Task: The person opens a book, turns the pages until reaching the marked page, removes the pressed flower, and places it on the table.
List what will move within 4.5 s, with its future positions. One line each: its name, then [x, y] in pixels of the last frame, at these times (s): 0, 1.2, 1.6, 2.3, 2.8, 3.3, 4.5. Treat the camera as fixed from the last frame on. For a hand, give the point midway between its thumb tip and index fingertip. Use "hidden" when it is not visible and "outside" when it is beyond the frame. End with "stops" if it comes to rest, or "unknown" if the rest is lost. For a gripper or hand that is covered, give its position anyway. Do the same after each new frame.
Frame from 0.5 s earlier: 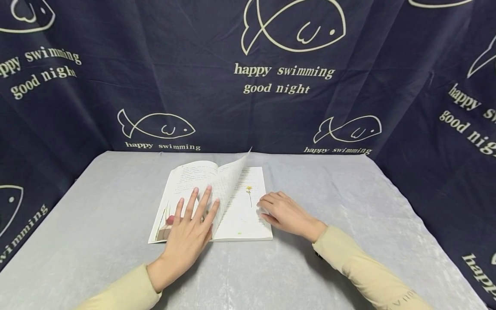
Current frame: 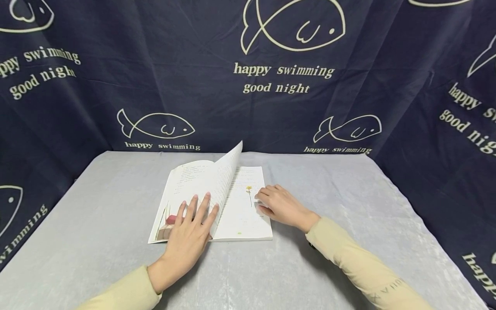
left hand: [216, 221] [214, 220] [214, 219] [212, 220] [210, 222] [209, 222] [190, 227]
right hand: [263, 205] [256, 196] [254, 195] [252, 194] [253, 193] [252, 193] [257, 189]

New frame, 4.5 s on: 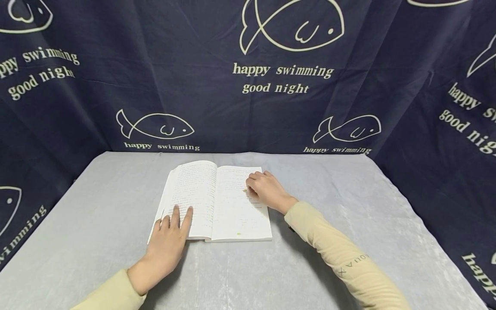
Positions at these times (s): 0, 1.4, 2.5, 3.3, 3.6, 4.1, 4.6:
pressed yellow flower: [246, 190] [263, 185] [287, 182] [284, 187] [284, 187] hidden hidden
left hand: [189, 228] [172, 217] [179, 218] [172, 195] [174, 190] [187, 185] [204, 184]
right hand: [257, 189] [275, 184] [297, 182] [297, 189] [296, 190] [291, 191] [285, 191]

